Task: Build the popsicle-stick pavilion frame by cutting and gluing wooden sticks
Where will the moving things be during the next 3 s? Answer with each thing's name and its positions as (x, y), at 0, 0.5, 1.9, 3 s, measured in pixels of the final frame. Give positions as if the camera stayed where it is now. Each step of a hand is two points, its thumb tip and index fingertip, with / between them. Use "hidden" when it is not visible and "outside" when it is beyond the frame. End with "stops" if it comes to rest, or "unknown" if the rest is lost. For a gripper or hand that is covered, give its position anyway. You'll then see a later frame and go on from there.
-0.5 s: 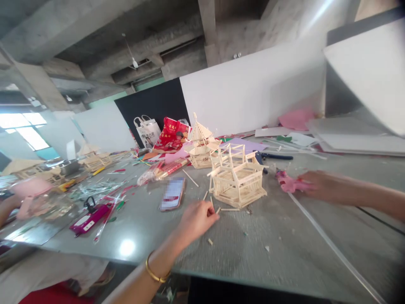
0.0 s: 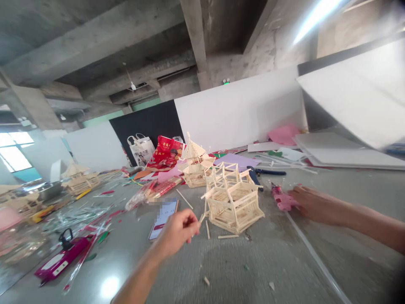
pink hot glue gun: (288, 200) hidden (273, 143) (271, 145)
short wooden stick: (201, 220) (195, 159) (218, 162) (219, 163)
left hand: (200, 224)/(197, 229) (197, 163)/(197, 162) (221, 160)/(222, 161) (222, 160)/(222, 162)

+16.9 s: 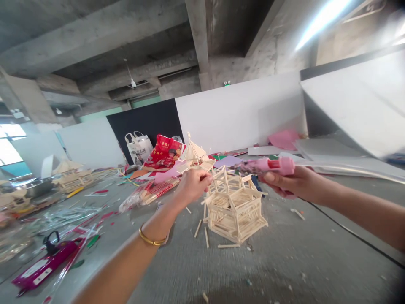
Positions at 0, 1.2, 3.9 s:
pink hot glue gun: hidden (245, 169) (307, 212)

